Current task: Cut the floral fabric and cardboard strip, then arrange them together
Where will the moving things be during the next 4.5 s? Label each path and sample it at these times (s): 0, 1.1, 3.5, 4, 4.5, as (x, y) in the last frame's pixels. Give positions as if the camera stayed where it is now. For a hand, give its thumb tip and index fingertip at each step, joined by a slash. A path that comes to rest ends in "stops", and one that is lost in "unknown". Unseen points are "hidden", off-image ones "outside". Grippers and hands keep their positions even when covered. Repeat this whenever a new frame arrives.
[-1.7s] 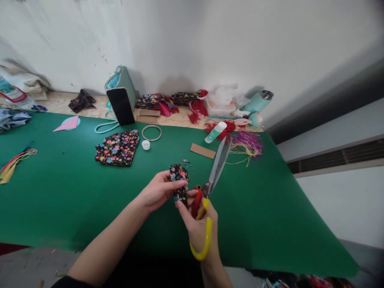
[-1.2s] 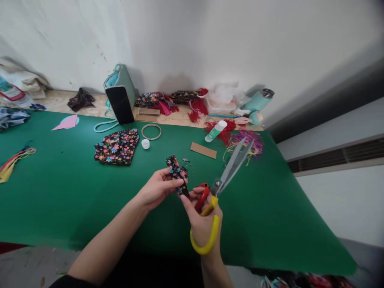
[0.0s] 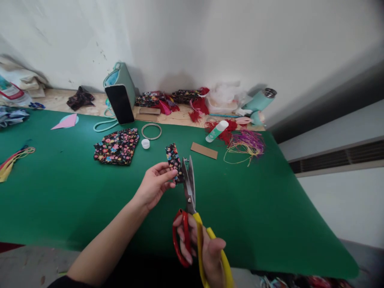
short cardboard strip faced with floral fabric: (174, 163) (175, 163) (179, 168) (180, 171) (184, 173)
left hand: (179, 171)/(172, 166) (180, 172)/(178, 167) (179, 172)/(173, 174) (182, 176)/(175, 179) (184, 177)/(180, 175)

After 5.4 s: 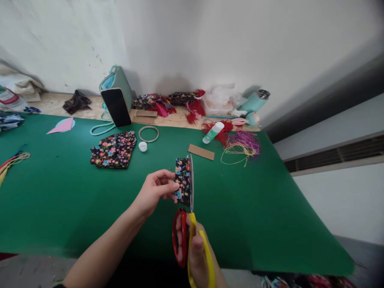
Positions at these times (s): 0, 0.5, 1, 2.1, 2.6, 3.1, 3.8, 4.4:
scissors with red and yellow handles: (190, 210) (190, 212) hidden (190, 208) (208, 187) (233, 160) stops
short cardboard strip faced with floral fabric: (182, 181) (182, 181) (180, 176) (168, 173) (161, 170) (158, 169) (153, 166) (151, 165)
long plain cardboard strip: (201, 152) (201, 152) (201, 152) (201, 152) (201, 152) (201, 152) (201, 151) (172, 141)
left hand: (183, 185)/(175, 179) (182, 185)/(175, 180) (182, 180)/(177, 170) (163, 162)/(182, 167) (171, 167)/(174, 166) (167, 164)/(171, 163) (161, 162)/(165, 160) (160, 163)/(164, 160)
right hand: (195, 238)/(176, 233) (186, 238)/(178, 235) unknown

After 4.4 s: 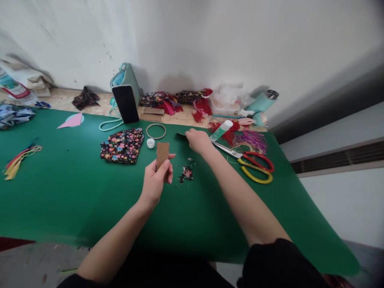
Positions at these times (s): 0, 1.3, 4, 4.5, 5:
short cardboard strip faced with floral fabric: (163, 160) (144, 150) (163, 157) (167, 158) (179, 165)
long plain cardboard strip: (182, 138) (226, 192) hidden hidden hidden
floral fabric scraps: (187, 173) hidden hidden hidden (320, 220)
left hand: (172, 158)/(175, 157) (153, 151)/(156, 148) (170, 158)/(173, 153) (172, 161)/(177, 157) (182, 168)/(185, 159)
right hand: (192, 140)/(188, 139) (226, 189)/(229, 180) unknown

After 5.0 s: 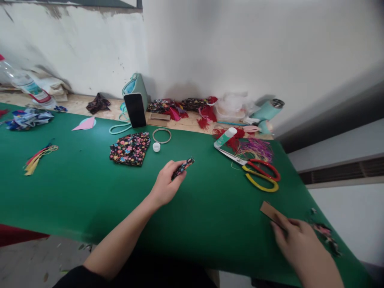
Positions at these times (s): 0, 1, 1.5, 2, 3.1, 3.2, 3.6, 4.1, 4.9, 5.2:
short cardboard strip faced with floral fabric: (182, 168) (193, 169) (195, 170) (187, 162) (198, 173) (199, 173) (199, 173) (202, 172) stops
left hand: (185, 171)/(188, 163) (190, 180)/(190, 171) (195, 185)/(192, 175) (179, 155)/(176, 153) (205, 187)/(199, 180) (202, 182)/(202, 181) (192, 177)/(204, 179) (195, 176)/(203, 180) (200, 176)/(194, 183) (198, 178)/(194, 182)

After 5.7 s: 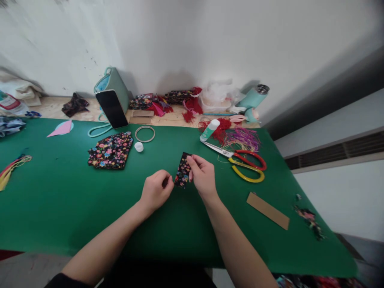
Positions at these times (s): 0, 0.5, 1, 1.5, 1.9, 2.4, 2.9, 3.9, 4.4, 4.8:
short cardboard strip faced with floral fabric: (184, 170) (177, 163) (178, 162) (179, 162) (179, 162) (179, 158) (179, 160) (178, 163) (177, 167) (177, 167)
left hand: (172, 177)/(172, 183) (176, 173)/(172, 176) (176, 174)/(175, 174) (177, 175)/(175, 175) (176, 175)/(172, 173) (173, 175)/(171, 174) (170, 173)/(169, 177) (175, 176)/(173, 182) (179, 178)/(173, 182) (184, 187)/(175, 181)
right hand: (186, 155)/(188, 164) (173, 168)/(178, 161) (170, 174)/(177, 166) (170, 176)/(175, 170) (173, 173)/(175, 171) (175, 174)/(176, 172) (175, 174)/(175, 174) (177, 164)/(179, 169) (182, 161)/(186, 155) (179, 162)/(184, 155)

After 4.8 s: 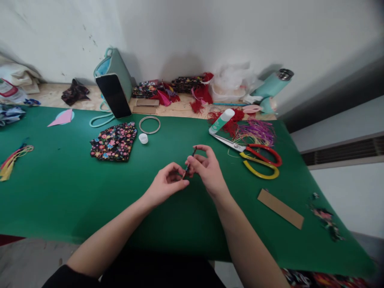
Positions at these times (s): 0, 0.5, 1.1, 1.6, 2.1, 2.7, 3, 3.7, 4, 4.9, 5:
short cardboard strip faced with floral fabric: (190, 162) (188, 167) (186, 165) (187, 173) (187, 173) (187, 173) (187, 173) (187, 173) hidden hidden hidden
black floral fabric piece: (113, 142) (113, 142) (113, 142) (113, 142) (116, 139) (174, 157) (175, 164) (166, 171) (166, 155) (177, 166) (174, 163)
left hand: (193, 182)/(182, 176) (185, 183)/(187, 176) (185, 180)/(188, 172) (153, 153)/(158, 150) (124, 139)/(124, 139) (168, 149)/(167, 146) (173, 161)/(166, 142) (156, 151)/(150, 136) (168, 172)/(185, 157) (168, 168)/(170, 155) (167, 167)/(168, 153)
right hand: (188, 155)/(192, 148) (185, 155)/(187, 148) (183, 156)/(184, 151) (183, 156)/(184, 152) (183, 156)/(183, 152) (181, 157)/(178, 154) (188, 156)/(188, 153) (194, 149)/(193, 151) (197, 146)/(183, 151) (186, 173)/(182, 149) (188, 174)/(182, 148)

